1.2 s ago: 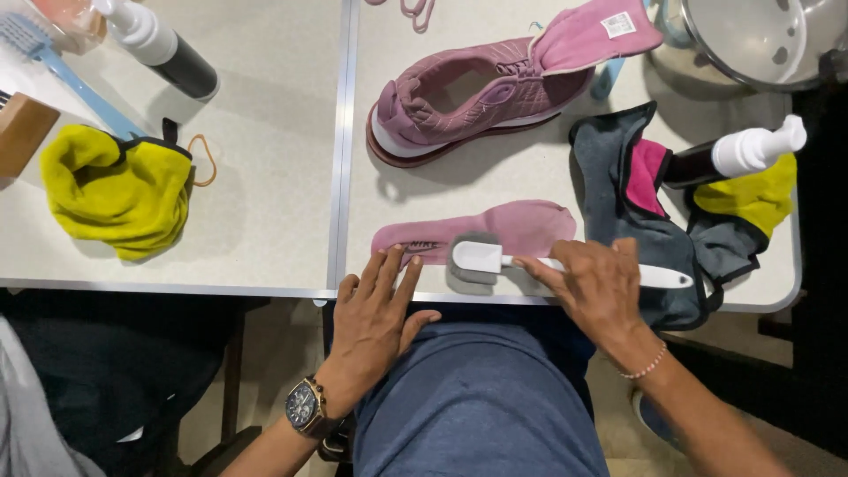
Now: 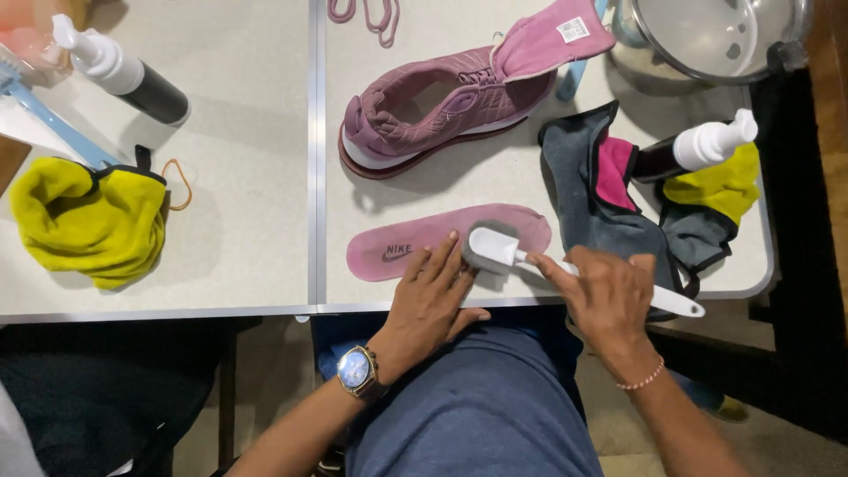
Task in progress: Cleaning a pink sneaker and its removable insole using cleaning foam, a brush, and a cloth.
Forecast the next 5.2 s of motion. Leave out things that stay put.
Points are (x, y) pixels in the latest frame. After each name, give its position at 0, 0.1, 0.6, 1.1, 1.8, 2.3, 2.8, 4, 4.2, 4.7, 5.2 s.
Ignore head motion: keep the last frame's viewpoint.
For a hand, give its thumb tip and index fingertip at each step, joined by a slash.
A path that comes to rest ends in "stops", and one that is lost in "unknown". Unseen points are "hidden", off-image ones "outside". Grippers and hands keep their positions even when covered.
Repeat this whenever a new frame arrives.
white brush with grey bristles: (576, 272) (587, 254) (617, 269) (619, 253) (590, 267) (621, 260) (574, 245) (525, 215) (516, 230) (489, 192) (453, 207)
pink Nike insole: (448, 242) (442, 239) (446, 241) (446, 246) (444, 245) (444, 244) (442, 247) (451, 242) (449, 241) (455, 257) (468, 261)
left hand: (493, 313)/(479, 256) (489, 313)/(479, 253) (481, 321)/(472, 259) (495, 319)/(474, 260) (497, 323)/(485, 261) (496, 324)/(484, 261) (492, 321)/(485, 261) (488, 328)/(483, 262) (487, 328)/(482, 262) (493, 333)/(492, 278) (498, 327)/(503, 280)
right hand: (540, 256)/(579, 271) (553, 246)/(586, 255) (574, 253)/(610, 260) (575, 231)/(613, 260) (553, 243)/(589, 273) (580, 239)/(617, 275) (533, 225)/(567, 249) (479, 206)/(512, 214) (473, 221)/(505, 227) (455, 186)/(485, 191) (447, 198)/(457, 207)

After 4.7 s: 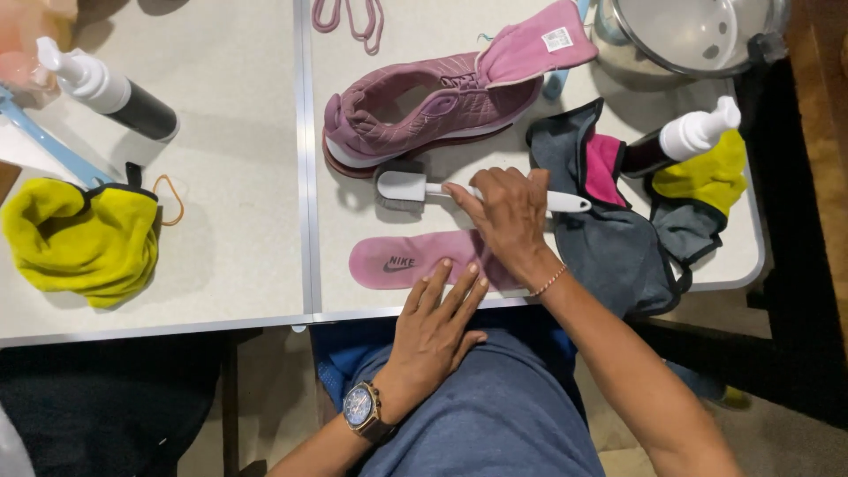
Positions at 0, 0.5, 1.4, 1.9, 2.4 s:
white brush with grey bristles: (480, 193) (444, 210) (742, 108) (747, 120) (754, 118)
pink Nike insole: (449, 260) (462, 263) (459, 248) (461, 248) (462, 239)
left hand: (489, 333)/(487, 279) (495, 327)/(498, 280) (497, 311)/(497, 262) (496, 310)/(498, 261) (503, 313)/(497, 253)
right hand: (446, 189)/(476, 193) (438, 202)/(449, 209) (741, 125)/(754, 100) (747, 138)/(763, 121) (612, 234)/(623, 215)

